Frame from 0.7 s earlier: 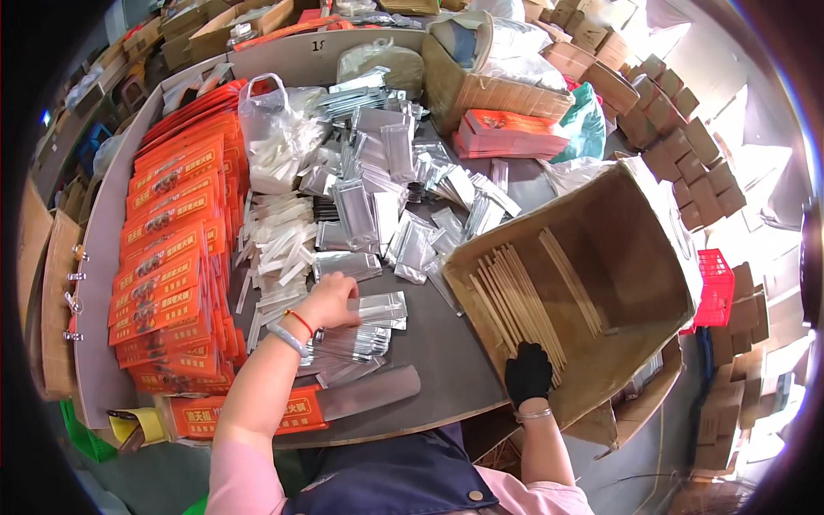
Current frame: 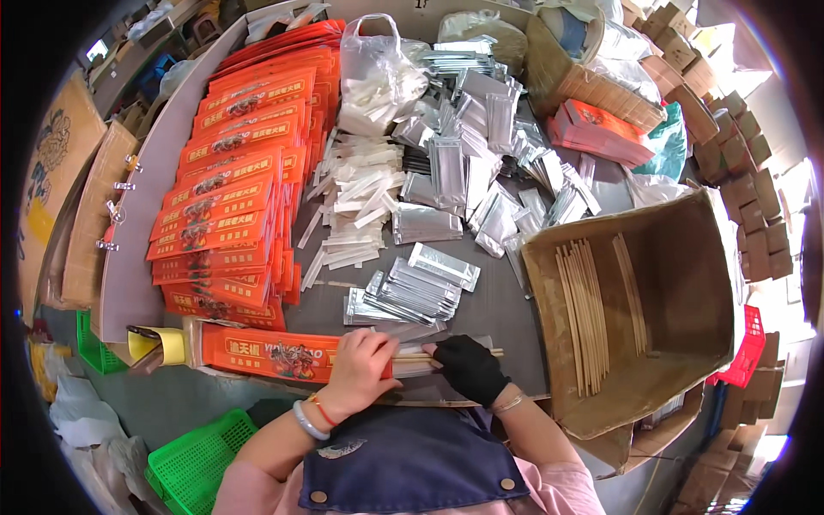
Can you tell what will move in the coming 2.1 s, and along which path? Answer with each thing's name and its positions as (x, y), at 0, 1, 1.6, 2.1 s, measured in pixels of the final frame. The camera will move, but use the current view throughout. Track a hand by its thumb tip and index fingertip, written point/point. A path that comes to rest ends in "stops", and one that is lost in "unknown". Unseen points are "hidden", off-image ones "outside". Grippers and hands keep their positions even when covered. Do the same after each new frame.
orange printed chopstick sleeve: (294, 357) (210, 291) stops
left hand: (389, 386)/(391, 341) (374, 359)/(341, 315) (350, 269)/(346, 261) (398, 264)/(394, 259)
right hand: (444, 368)/(438, 350) (452, 376)/(467, 338) (534, 338)/(549, 326) (569, 355)/(576, 353)

